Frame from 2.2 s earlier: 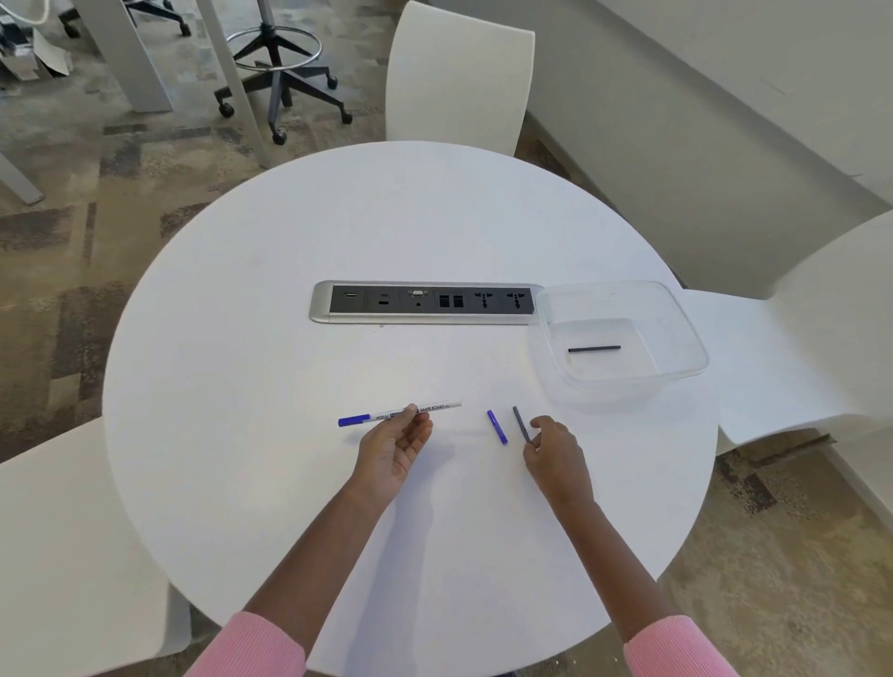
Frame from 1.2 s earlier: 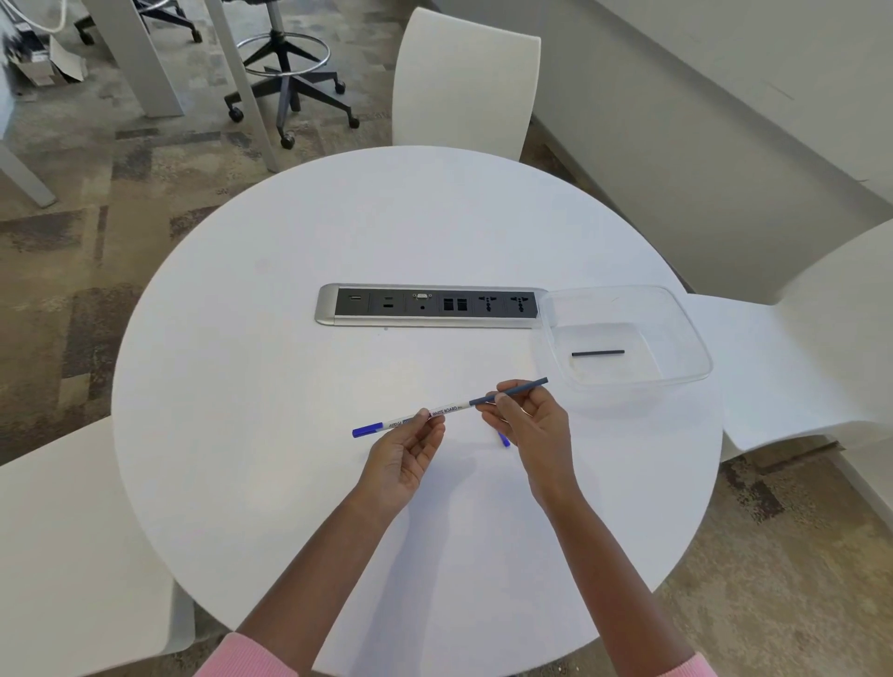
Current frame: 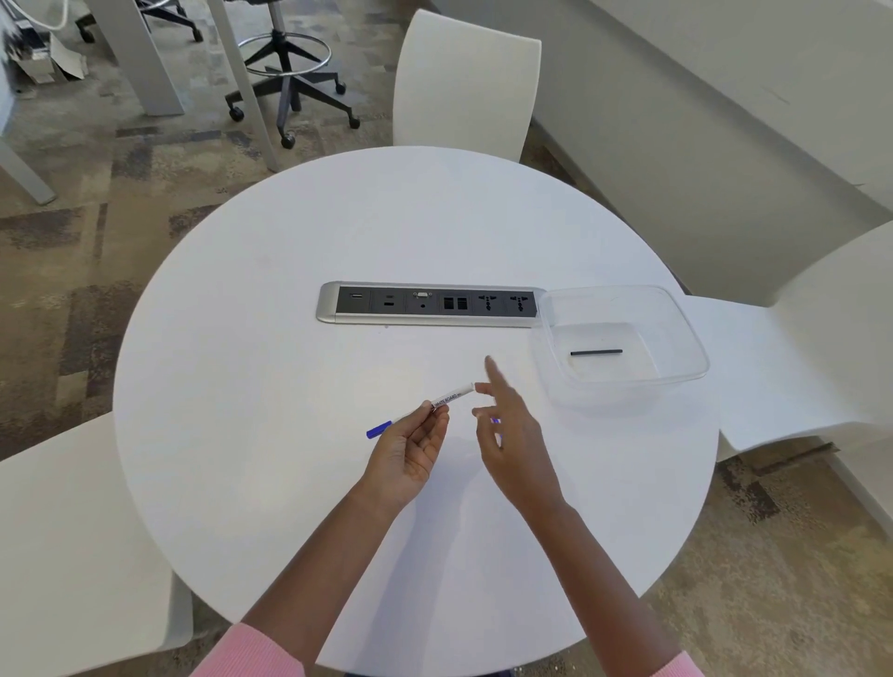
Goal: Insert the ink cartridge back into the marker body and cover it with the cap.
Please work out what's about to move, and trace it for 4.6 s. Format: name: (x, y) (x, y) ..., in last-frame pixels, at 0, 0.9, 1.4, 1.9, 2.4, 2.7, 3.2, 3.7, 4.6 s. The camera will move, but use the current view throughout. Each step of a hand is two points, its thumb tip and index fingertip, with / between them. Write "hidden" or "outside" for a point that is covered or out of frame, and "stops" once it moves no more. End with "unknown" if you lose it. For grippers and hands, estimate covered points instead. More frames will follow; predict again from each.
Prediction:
white marker body with blue cap: (421, 410) (393, 410) (400, 408) (399, 405) (402, 405) (397, 403) (390, 394) (393, 397) (398, 398)
small blue end cap: (495, 422) (491, 417) (481, 397) (484, 396) (484, 396) (476, 400) (471, 403) stops
left hand: (435, 408)/(438, 405) (410, 406)/(413, 405) (418, 406)/(423, 405) (417, 404)/(422, 402) (418, 402)/(423, 400) (422, 397)/(429, 394) (437, 397)/(438, 392) (437, 397)/(444, 394) (440, 399)/(447, 395)
right hand: (484, 413)/(485, 355) (505, 433)/(505, 432) (497, 410)/(491, 400) (505, 406)/(493, 396) (504, 405)/(495, 395) (496, 406)/(484, 396) (488, 406)/(476, 396) (478, 408)/(469, 401) (487, 403)/(475, 412)

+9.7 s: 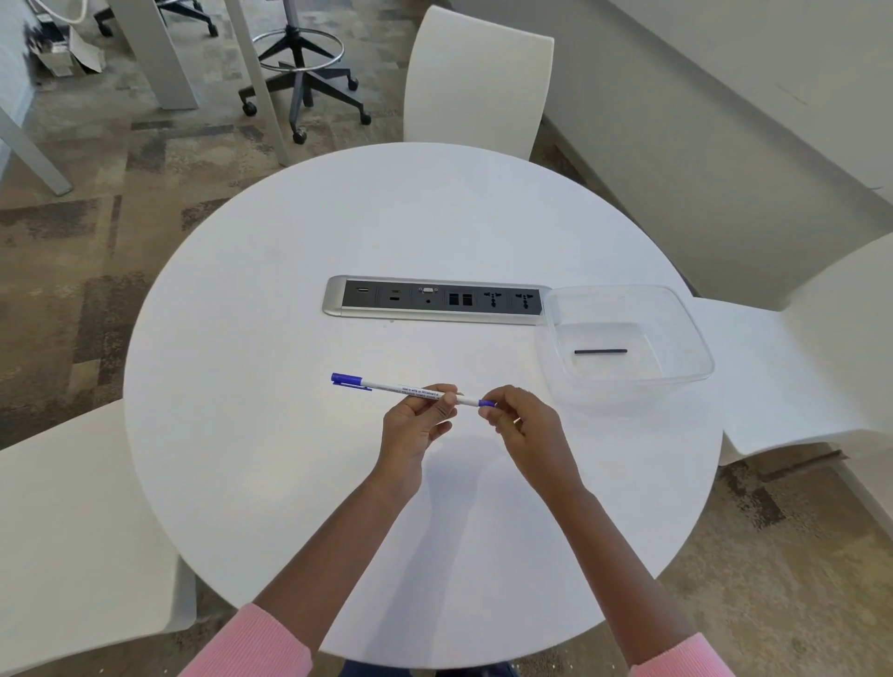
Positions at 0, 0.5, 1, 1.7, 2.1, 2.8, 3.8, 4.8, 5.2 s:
right hand: (484, 409)/(479, 410) (481, 404)/(474, 416) (485, 402)/(488, 434) (489, 406)/(486, 428) (483, 407)/(477, 405) (482, 402)/(472, 417) (486, 400)/(478, 404) (486, 404)/(483, 406) (482, 404)/(484, 430)

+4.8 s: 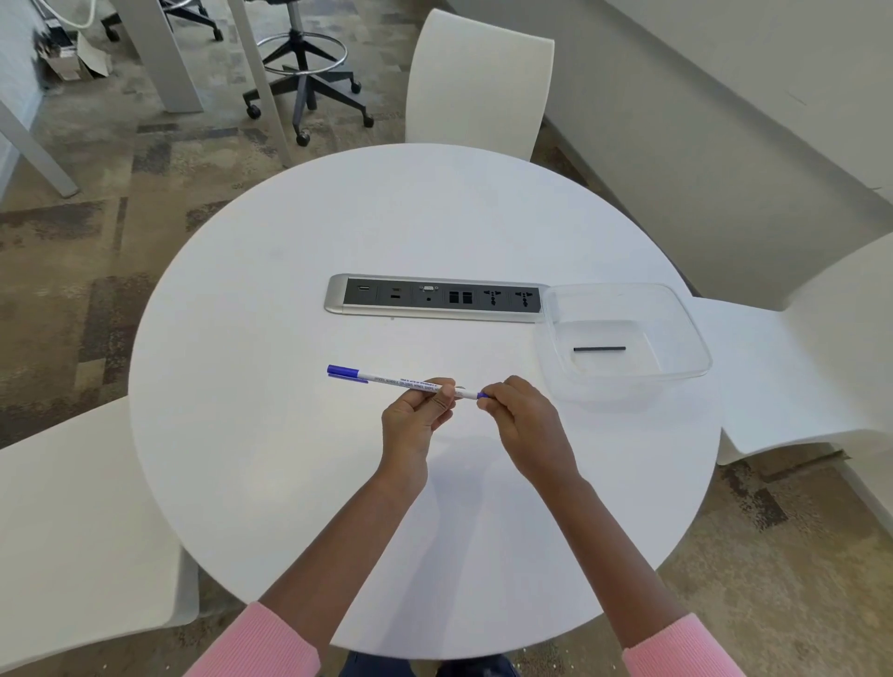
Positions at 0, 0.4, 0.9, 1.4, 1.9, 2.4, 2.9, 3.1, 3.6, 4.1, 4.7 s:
right hand: (484, 398)/(481, 401) (480, 398)/(482, 423) (487, 399)/(483, 400) (482, 401)/(471, 409) (488, 398)/(480, 411) (481, 397)/(477, 396) (482, 401)/(477, 422) (476, 400)/(478, 424) (481, 394)/(483, 397) (480, 400)/(469, 419) (487, 397)/(484, 399)

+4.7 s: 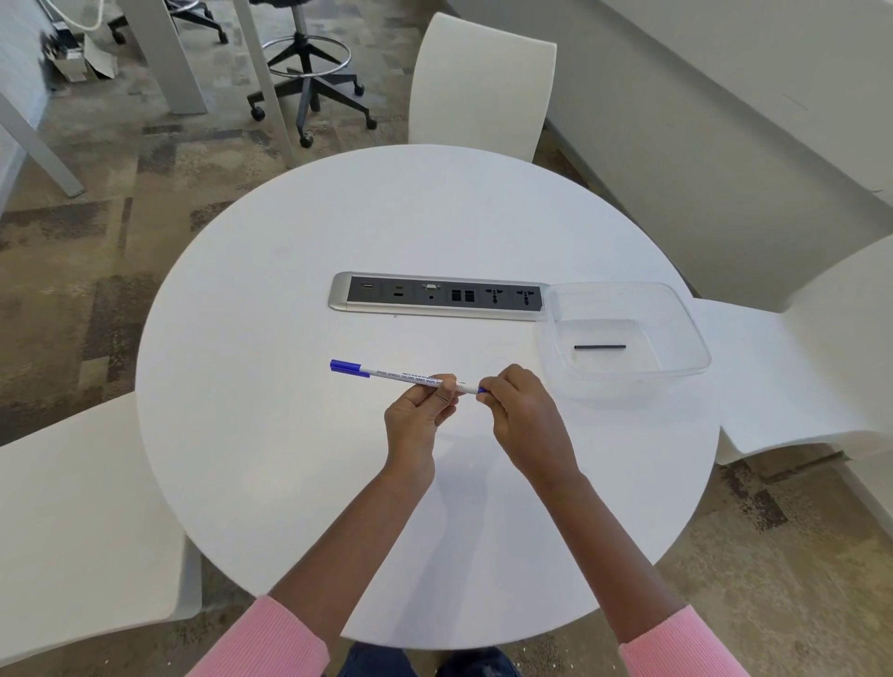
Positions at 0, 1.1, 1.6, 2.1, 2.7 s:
white marker body with blue cap: (405, 377) (409, 376) (419, 372) (452, 397) (457, 401)
small blue end cap: (483, 389) hidden (480, 415) (468, 462) (463, 458)
left hand: (452, 381)/(456, 378) (457, 382)/(460, 378) (457, 389)/(462, 390) (466, 421)/(472, 431) (421, 407)/(401, 370)
right hand: (488, 391)/(486, 393) (488, 393)/(489, 397) (478, 395)/(472, 423) (451, 397)/(450, 397) (455, 402)/(461, 396)

